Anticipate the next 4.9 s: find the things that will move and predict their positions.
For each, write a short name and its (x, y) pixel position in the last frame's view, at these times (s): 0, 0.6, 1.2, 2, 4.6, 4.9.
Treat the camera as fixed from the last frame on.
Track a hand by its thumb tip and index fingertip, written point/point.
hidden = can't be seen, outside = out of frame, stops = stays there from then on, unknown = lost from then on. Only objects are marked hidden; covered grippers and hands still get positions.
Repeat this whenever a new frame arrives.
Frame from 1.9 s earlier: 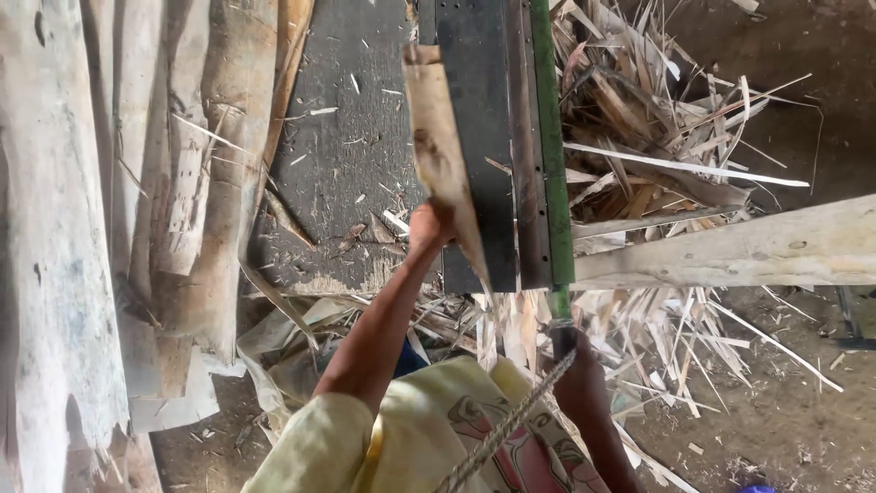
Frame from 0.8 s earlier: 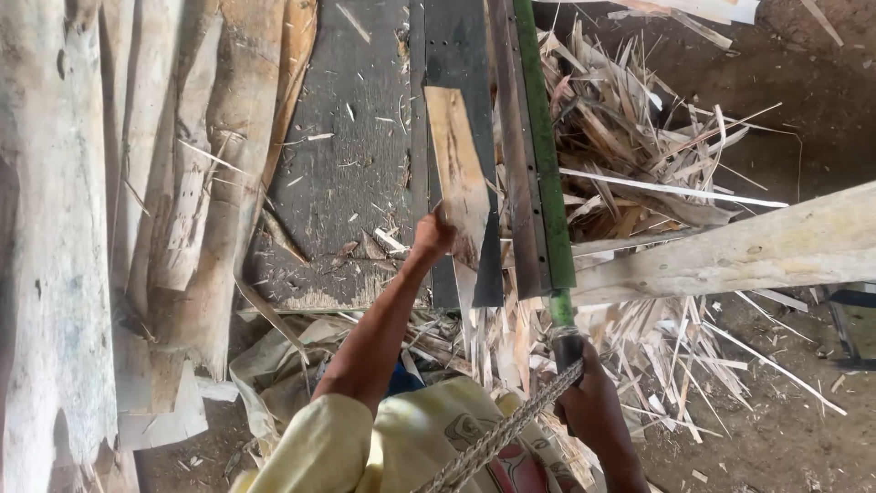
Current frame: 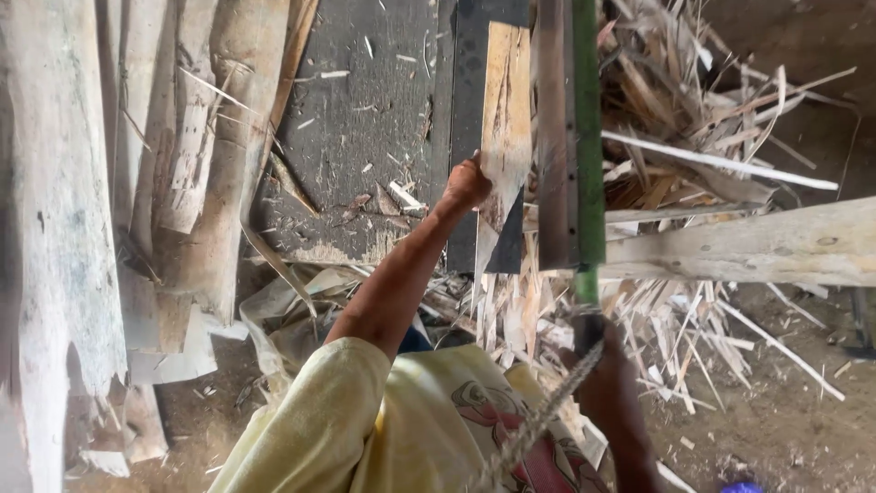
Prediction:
green lever cutter blade: (571, 137) (554, 129) (554, 136) (537, 157) hidden hidden
short knotty veneer piece: (505, 130) (479, 119) (396, 157) (424, 173) hidden hidden
forked veneer sheet: (66, 192) (66, 192) (66, 192) (66, 192) outside outside
left hand: (478, 176)/(475, 152) (462, 181)/(465, 155) (388, 163)/(393, 166) (455, 187)/(452, 189) (71, 347)/(63, 326) (19, 365)/(33, 343)
right hand: (564, 353)/(581, 326) (538, 335)/(554, 317) (542, 358)/(567, 334) (528, 338)/(539, 324) (413, 319)/(414, 315) (224, 333)/(225, 315)

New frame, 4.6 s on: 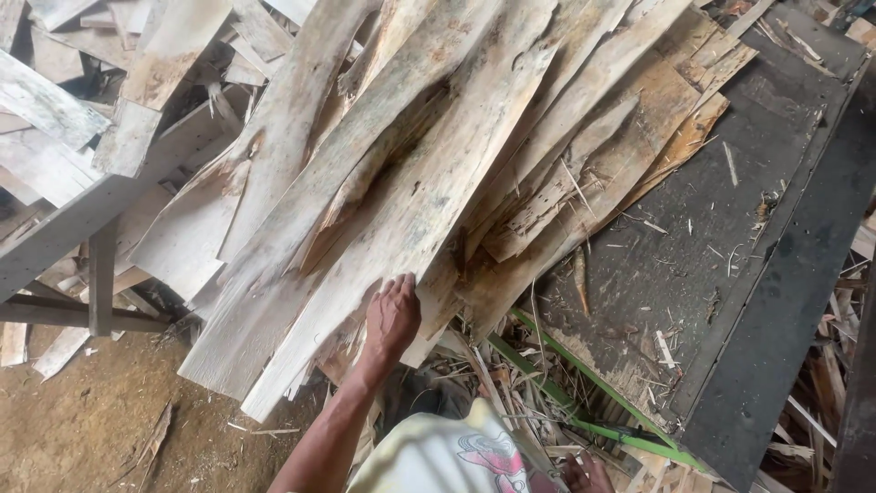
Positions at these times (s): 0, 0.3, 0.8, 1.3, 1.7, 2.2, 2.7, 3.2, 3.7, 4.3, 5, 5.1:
long narrow veneer strip: (335, 171) (335, 171) (384, 193) (382, 166) (460, 171) (445, 171) (508, 216) (513, 208) (483, 204) (462, 242) (525, 225) (535, 223)
forked veneer sheet: (435, 192) (444, 202) (482, 202) (490, 188) (565, 213) (656, 254) (618, 249) (619, 250) (648, 272) (640, 266) (656, 242) (656, 242)
left hand: (408, 292)/(409, 273) (431, 291)/(438, 282) (345, 317)/(312, 293) (267, 318)/(263, 327) (375, 268)/(366, 274) (328, 275)/(324, 276) (433, 294)/(426, 289) (438, 295)/(429, 291) (394, 276)/(394, 272) (345, 351)/(345, 348) (389, 349)/(393, 330) (423, 342)/(428, 324)
right hand: (587, 446)/(573, 441) (527, 362)/(509, 344) (458, 311)/(475, 307) (474, 291)/(494, 282) (565, 278)/(589, 281) (664, 361)/(696, 362) (553, 336)/(613, 329) (564, 358)/(603, 365) (625, 377)/(628, 381) (641, 369)/(646, 370) (511, 310)/(521, 289) (501, 300)/(514, 280)

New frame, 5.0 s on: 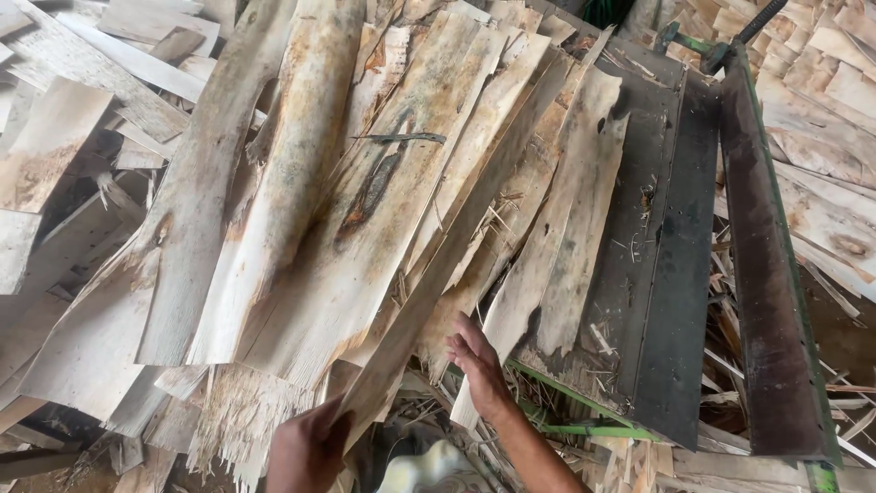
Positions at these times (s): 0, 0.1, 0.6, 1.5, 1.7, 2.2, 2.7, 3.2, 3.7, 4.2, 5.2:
green lever cutter blade: (766, 260) (766, 260) (766, 260) (766, 260) (766, 260) (766, 260) (766, 260) (788, 280) (804, 294) (795, 284) (776, 309)
long narrow veneer strip: (449, 253) (456, 249) (509, 260) (668, 302) (667, 301) (655, 303) (657, 297) (672, 315) (673, 313) (668, 307) (649, 292)
left hand: (353, 417)/(351, 395) (385, 396)/(386, 376) (463, 429)/(452, 371) (637, 427)/(636, 407) (621, 416)/(617, 405) (607, 363)/(608, 365) (625, 375)/(621, 355) (649, 413)/(633, 381) (649, 408)/(637, 379) (646, 379)/(639, 361) (636, 314)/(622, 297)
right hand: (459, 336)/(465, 312) (448, 330)/(455, 306) (486, 321)/(510, 306) (657, 464)/(665, 449) (669, 481)/(655, 468) (665, 487)/(653, 478) outside outside outside outside outside/(719, 486)

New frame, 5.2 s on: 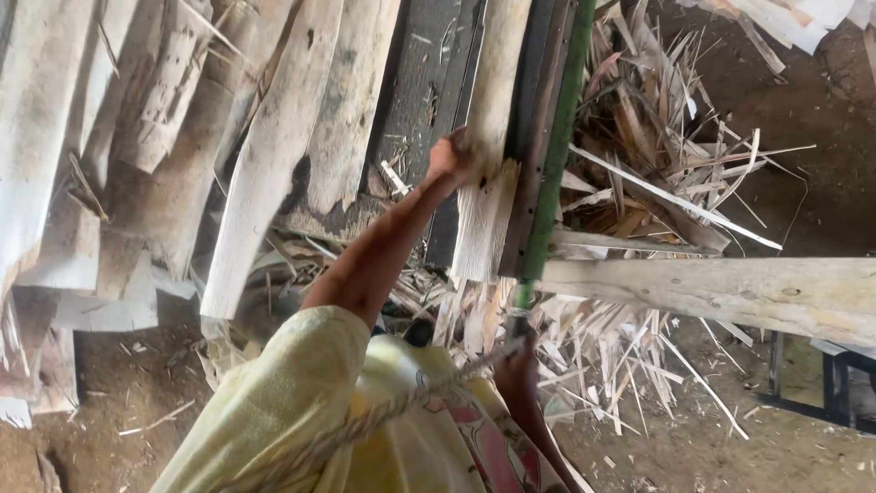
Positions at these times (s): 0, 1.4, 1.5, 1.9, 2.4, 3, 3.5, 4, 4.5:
green lever cutter blade: (552, 137) (622, 146) (622, 146) (622, 146) (591, 118) (561, 114) (554, 118) (559, 143) (556, 138)
long narrow veneer strip: (490, 116) (456, 140) (452, 139) (476, 83) (490, 115) (485, 104) (494, 109) (502, 136) (481, 114)
left hand: (471, 148)/(461, 127) (432, 226)/(435, 225) (432, 219)/(432, 219) (440, 210)/(443, 174) (438, 311)/(420, 276) (433, 291)/(409, 255) (445, 282)/(418, 247) (454, 286)/(437, 257) (419, 261)/(420, 239)
right hand: (502, 351)/(523, 323) (489, 307)/(486, 311) (497, 322)/(493, 325) (530, 378)/(519, 364) (558, 387)/(564, 342) (540, 387)/(563, 345) (520, 384)/(543, 347) (519, 375)/(533, 348) (515, 383)/(531, 349)

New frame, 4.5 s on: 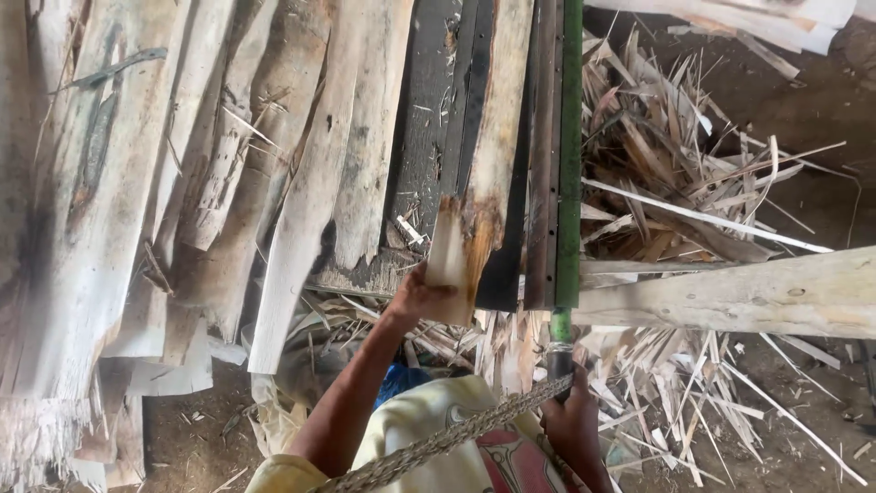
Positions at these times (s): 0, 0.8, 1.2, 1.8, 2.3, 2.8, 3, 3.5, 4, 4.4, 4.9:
green lever cutter blade: (556, 157) (564, 190) (564, 190) (574, 195) (561, 181) (573, 190) (554, 185) (569, 157) (565, 136) stops
long narrow veneer strip: (493, 151) (482, 185) (510, 210) (351, 114) (286, 197) (317, 201) (297, 200) (330, 113) (451, 184) (452, 185) (360, 226)
left hand: (448, 286)/(447, 267) (435, 322)/(437, 310) (473, 221)/(491, 232) (366, 136)/(370, 126) (383, 204)/(377, 201) (420, 213)/(416, 211) (418, 216)/(415, 215) (433, 227)/(431, 223) (422, 260)/(426, 245) (422, 261)/(419, 242) (296, 241)/(315, 235)
right hand: (550, 398)/(562, 363) (508, 371)/(515, 339) (485, 394)/(498, 364) (562, 343)/(554, 330) (550, 394)/(592, 348) (569, 396)/(580, 363) (528, 386)/(551, 366) (551, 391)/(570, 365) (560, 393)/(577, 363) stops

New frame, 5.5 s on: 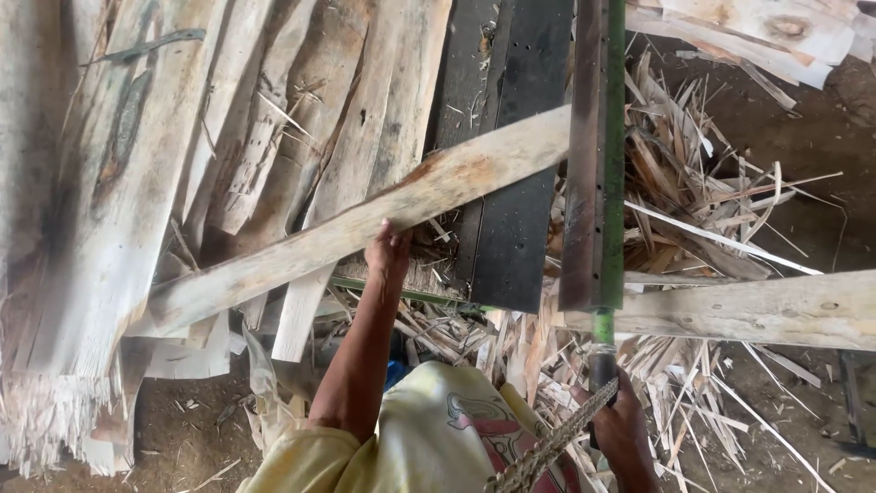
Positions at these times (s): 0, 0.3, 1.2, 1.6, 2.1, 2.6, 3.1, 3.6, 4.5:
green lever cutter blade: (595, 157) (608, 164) (637, 185) (594, 178) (610, 165) (604, 156) (592, 136) hidden hidden
long narrow veneer strip: (356, 227) (314, 214) (318, 151) (328, 152) (352, 139) (428, 192) (405, 177) (169, 234) hidden
left hand: (385, 221)/(392, 223) (347, 211)/(353, 208) (310, 161)/(307, 159) (322, 163)/(317, 156) (339, 139)/(326, 126) (434, 332)/(429, 321) (429, 323)/(429, 302) (315, 353)/(302, 330) (146, 381)/(148, 363)
right hand: (576, 390)/(600, 365) (592, 394)/(612, 363) (626, 395)/(638, 377) (560, 380)/(573, 375) (586, 390)/(596, 387) (591, 395)/(595, 379) (611, 394)/(585, 371) (493, 323)/(486, 316) (336, 351)/(344, 334)

